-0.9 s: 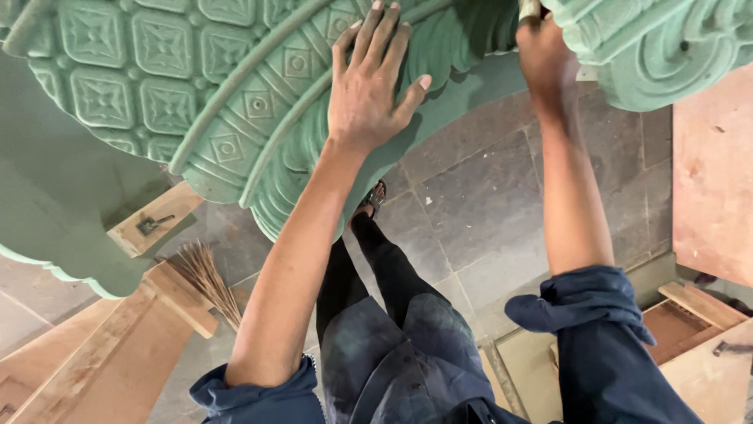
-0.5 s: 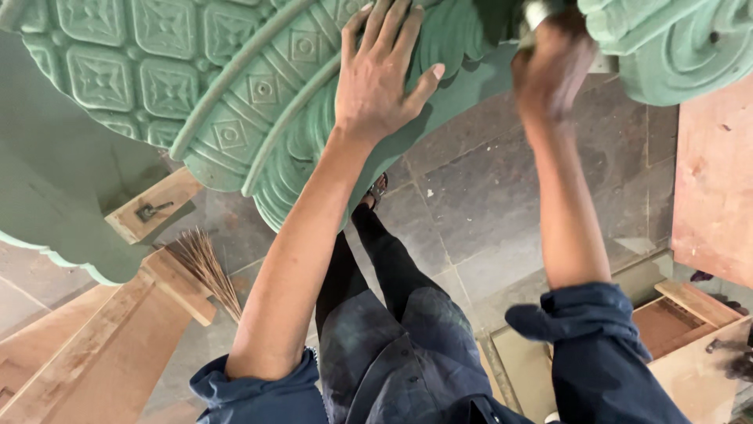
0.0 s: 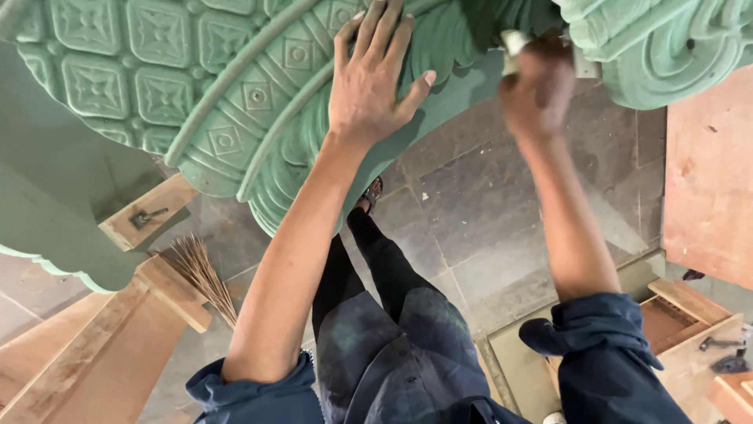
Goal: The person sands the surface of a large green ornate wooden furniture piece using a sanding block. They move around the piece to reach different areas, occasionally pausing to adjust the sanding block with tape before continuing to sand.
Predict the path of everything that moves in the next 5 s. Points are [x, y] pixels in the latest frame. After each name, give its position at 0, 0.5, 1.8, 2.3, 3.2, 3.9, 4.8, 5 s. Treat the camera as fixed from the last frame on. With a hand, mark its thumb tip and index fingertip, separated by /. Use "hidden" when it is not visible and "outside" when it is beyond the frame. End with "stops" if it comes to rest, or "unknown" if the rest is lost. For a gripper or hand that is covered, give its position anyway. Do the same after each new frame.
left hand: [429, 75]/[405, 17] [430, 75]/[404, 16] [435, 70]/[411, 23] [429, 71]/[404, 21] [427, 75]/[403, 21] [405, 48]/outside [319, 216]/[271, 182] [251, 221]/[230, 182]
right hand: [533, 54]/[520, 36] [523, 60]/[521, 40] [544, 36]/[553, 4] [565, 65]/[570, 29] [507, 47]/[515, 0] [470, 24]/outside [415, 7]/outside [272, 201]/[268, 145]

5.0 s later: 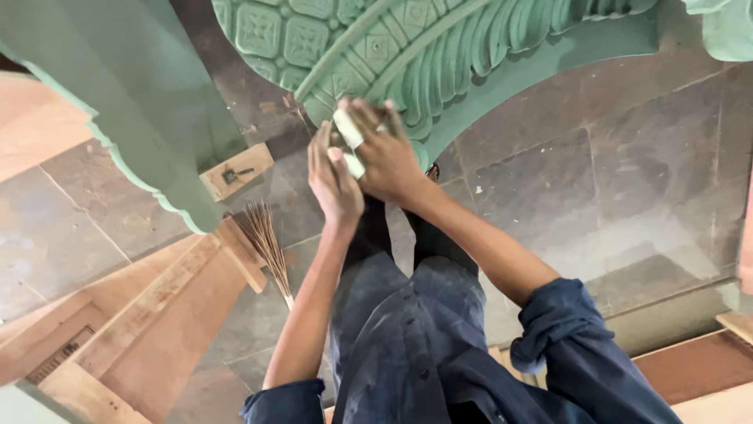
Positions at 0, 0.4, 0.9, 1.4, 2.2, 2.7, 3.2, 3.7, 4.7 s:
small reddish-brown sanding block: hidden hidden hidden [310, 131] [234, 23] outside [250, 0] [264, 8] outside
left hand: [343, 152]/[332, 126] [318, 203]/[309, 183] [295, 223]/[284, 205] [280, 148]/[268, 106] [193, 22]/outside outside [262, 3]/[265, 1] [265, 2]/outside outside
right hand: [355, 151]/[360, 108] [389, 125]/[397, 93] [346, 133]/[358, 73] [322, 142]/[316, 124] [255, 33]/[274, 32] [313, 94]/[327, 108] [337, 61]/[342, 111] [340, 65]/[342, 113] [308, 114]/[303, 157]

